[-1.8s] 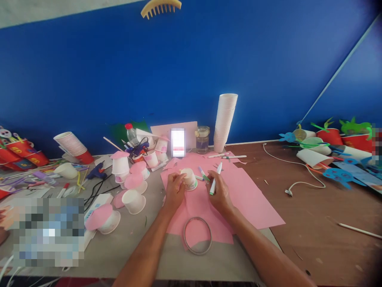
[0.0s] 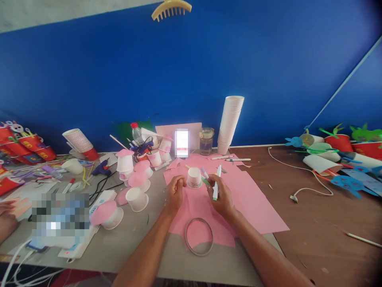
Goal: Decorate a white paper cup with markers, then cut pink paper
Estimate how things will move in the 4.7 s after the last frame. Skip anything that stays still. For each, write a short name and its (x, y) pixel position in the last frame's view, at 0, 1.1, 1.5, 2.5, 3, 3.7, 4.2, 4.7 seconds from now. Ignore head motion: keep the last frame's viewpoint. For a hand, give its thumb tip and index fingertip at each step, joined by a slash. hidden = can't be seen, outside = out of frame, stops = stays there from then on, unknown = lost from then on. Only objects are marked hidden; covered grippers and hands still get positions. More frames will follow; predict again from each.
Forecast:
white marker with green end: (217, 183) (208, 196) (207, 197) (203, 199) (203, 200) (196, 202) (182, 189) (186, 194)
green marker cap: (205, 181) (186, 183) (186, 183) (190, 186) (190, 187) (178, 181) (172, 178) hidden
left hand: (181, 180)/(185, 178) (184, 179)/(186, 181) (184, 179)/(186, 182) (188, 181)/(190, 185) (189, 181)/(192, 186) (188, 182)/(190, 189) (177, 176)/(176, 177) (183, 182)/(180, 168)
right hand: (209, 185)/(208, 178) (207, 198)/(204, 194) (206, 200)/(200, 196) (201, 201)/(194, 196) (198, 202)/(189, 199) (195, 205)/(190, 207) (206, 187)/(201, 182) (210, 184)/(209, 174)

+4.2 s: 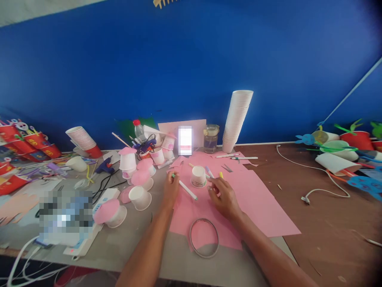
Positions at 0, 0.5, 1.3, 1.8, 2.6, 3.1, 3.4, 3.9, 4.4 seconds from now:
white paper cup with marker writing: (199, 176) (199, 176) (198, 178) (198, 178) (198, 179) (198, 180) (199, 180) (201, 180) (203, 183)
left hand: (181, 174)/(180, 175) (187, 180)/(184, 167) (189, 185)/(194, 172) (192, 183)/(191, 174) (192, 180)/(190, 173) (193, 180)/(190, 173) (193, 180)/(190, 173) (191, 180)/(191, 174) (193, 181)/(194, 176)
right hand: (211, 187)/(206, 181) (215, 183)/(214, 173) (208, 190)/(205, 176) (210, 191)/(204, 178) (210, 189)/(207, 176) (211, 189)/(206, 178) (211, 189)/(206, 178) (213, 188)/(208, 178) (216, 186)/(211, 178)

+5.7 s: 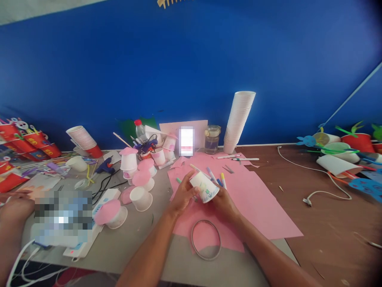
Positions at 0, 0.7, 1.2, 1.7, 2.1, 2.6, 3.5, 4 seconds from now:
white paper cup with marker writing: (204, 187) (167, 175) (161, 181) stops
metal ring: (206, 239) (206, 239) (206, 239) (206, 239) (205, 239) (205, 208) (205, 207) (207, 212)
left hand: (199, 187)/(196, 172) (171, 181)/(165, 165) (188, 183)/(190, 174) (215, 220)/(215, 200) (209, 225)/(210, 221) (200, 192)/(203, 193) (190, 194)/(200, 187) (194, 196)/(200, 187)
right hand: (205, 189)/(203, 194) (205, 199)/(199, 198) (226, 182)/(228, 175) (222, 187)/(225, 180) (223, 184)/(225, 178) (218, 185)/(218, 179) (208, 220)/(195, 192) (210, 230)/(193, 199)

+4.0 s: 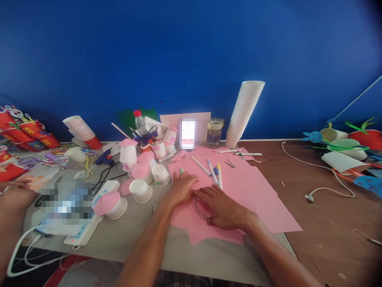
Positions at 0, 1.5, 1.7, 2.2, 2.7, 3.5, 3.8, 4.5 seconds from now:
metal ring: (207, 206) (205, 211) (205, 210) (205, 210) (205, 211) stops
right hand: (209, 223)/(192, 192) (212, 230)/(193, 197) (211, 229)/(194, 198) (210, 228)/(196, 205) (209, 229)/(196, 206) (213, 229)/(196, 197) (214, 227)/(195, 207) (215, 227)/(200, 213)

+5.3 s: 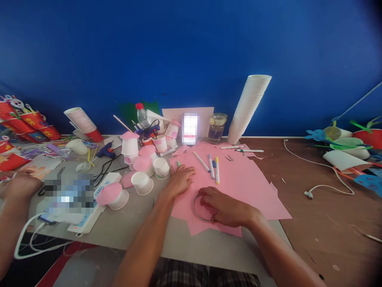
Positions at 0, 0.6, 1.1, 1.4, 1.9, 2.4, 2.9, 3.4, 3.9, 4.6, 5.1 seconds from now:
white marker with yellow end: (217, 170) (217, 170) (217, 170) (217, 170) (217, 170) (217, 170) (217, 170) (217, 167) (217, 168) (201, 179) (220, 173)
yellow marker cap: (217, 159) (217, 159) (217, 159) (217, 159) (217, 159) (217, 159) (217, 159) (217, 159) (214, 159) (188, 164) (205, 180)
right hand: (215, 220)/(204, 211) (213, 222)/(207, 213) (213, 221)/(210, 217) (214, 220)/(212, 218) (214, 219)/(210, 217) (215, 218)/(212, 218) (217, 215)/(205, 203) (217, 176)/(218, 168) (220, 179)/(222, 169) (209, 188)/(202, 188) (216, 174)/(211, 175)

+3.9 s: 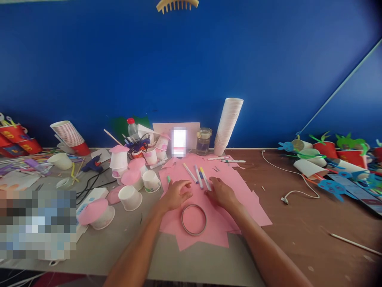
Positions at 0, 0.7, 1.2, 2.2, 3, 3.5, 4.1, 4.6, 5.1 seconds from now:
white marker with yellow end: (205, 179) (189, 190) (206, 184) (240, 168) (220, 174) (222, 174) (206, 195) (204, 212) (205, 211)
yellow marker cap: (202, 170) (176, 177) (193, 191) (182, 182) (185, 187) stops
left hand: (192, 193)/(193, 183) (182, 177)/(183, 174) (197, 193)/(197, 195) (182, 178)/(186, 188) (180, 186)/(188, 185) (194, 224)/(201, 205) (189, 186)/(194, 185) (191, 194)/(194, 189) (184, 229)/(191, 203)
right hand: (208, 190)/(210, 180) (197, 199)/(190, 200) (202, 185)/(198, 186) (234, 166)/(232, 168) (217, 175)/(213, 172) (219, 174)/(216, 169) (199, 208)/(197, 203) (195, 234)/(196, 218) (196, 242)/(197, 216)

